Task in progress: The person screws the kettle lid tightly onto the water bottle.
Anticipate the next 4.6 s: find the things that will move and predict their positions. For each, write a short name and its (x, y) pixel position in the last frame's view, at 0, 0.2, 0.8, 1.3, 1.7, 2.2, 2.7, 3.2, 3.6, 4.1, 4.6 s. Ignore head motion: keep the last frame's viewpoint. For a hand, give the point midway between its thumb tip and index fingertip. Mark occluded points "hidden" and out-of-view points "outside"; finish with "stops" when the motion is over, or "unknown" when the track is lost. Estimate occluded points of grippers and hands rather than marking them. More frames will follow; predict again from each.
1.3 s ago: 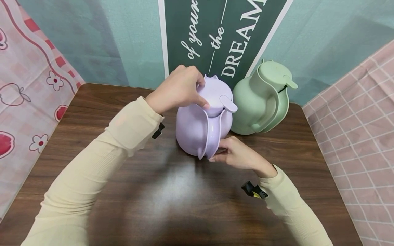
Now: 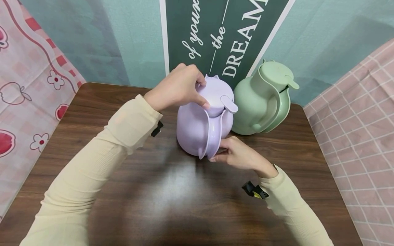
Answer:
left hand: (205, 98) (205, 99) (204, 98) (203, 99) (203, 98) (209, 97) (197, 99) (181, 120) (182, 133) (185, 141) (187, 143)

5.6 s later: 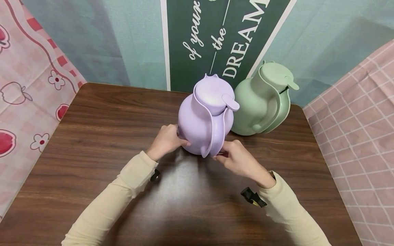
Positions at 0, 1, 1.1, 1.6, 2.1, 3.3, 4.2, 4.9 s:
purple kettle lid: (215, 92) (217, 84) (217, 83) (218, 79) (219, 76) (218, 69) stops
purple kettle: (206, 124) (208, 117) (208, 116) (209, 112) (209, 109) (209, 102) stops
left hand: (190, 141) (192, 132) (192, 131) (194, 125) (195, 121) (193, 111) stops
right hand: (217, 157) (219, 147) (219, 146) (220, 140) (220, 136) (218, 127) (217, 124) (217, 124)

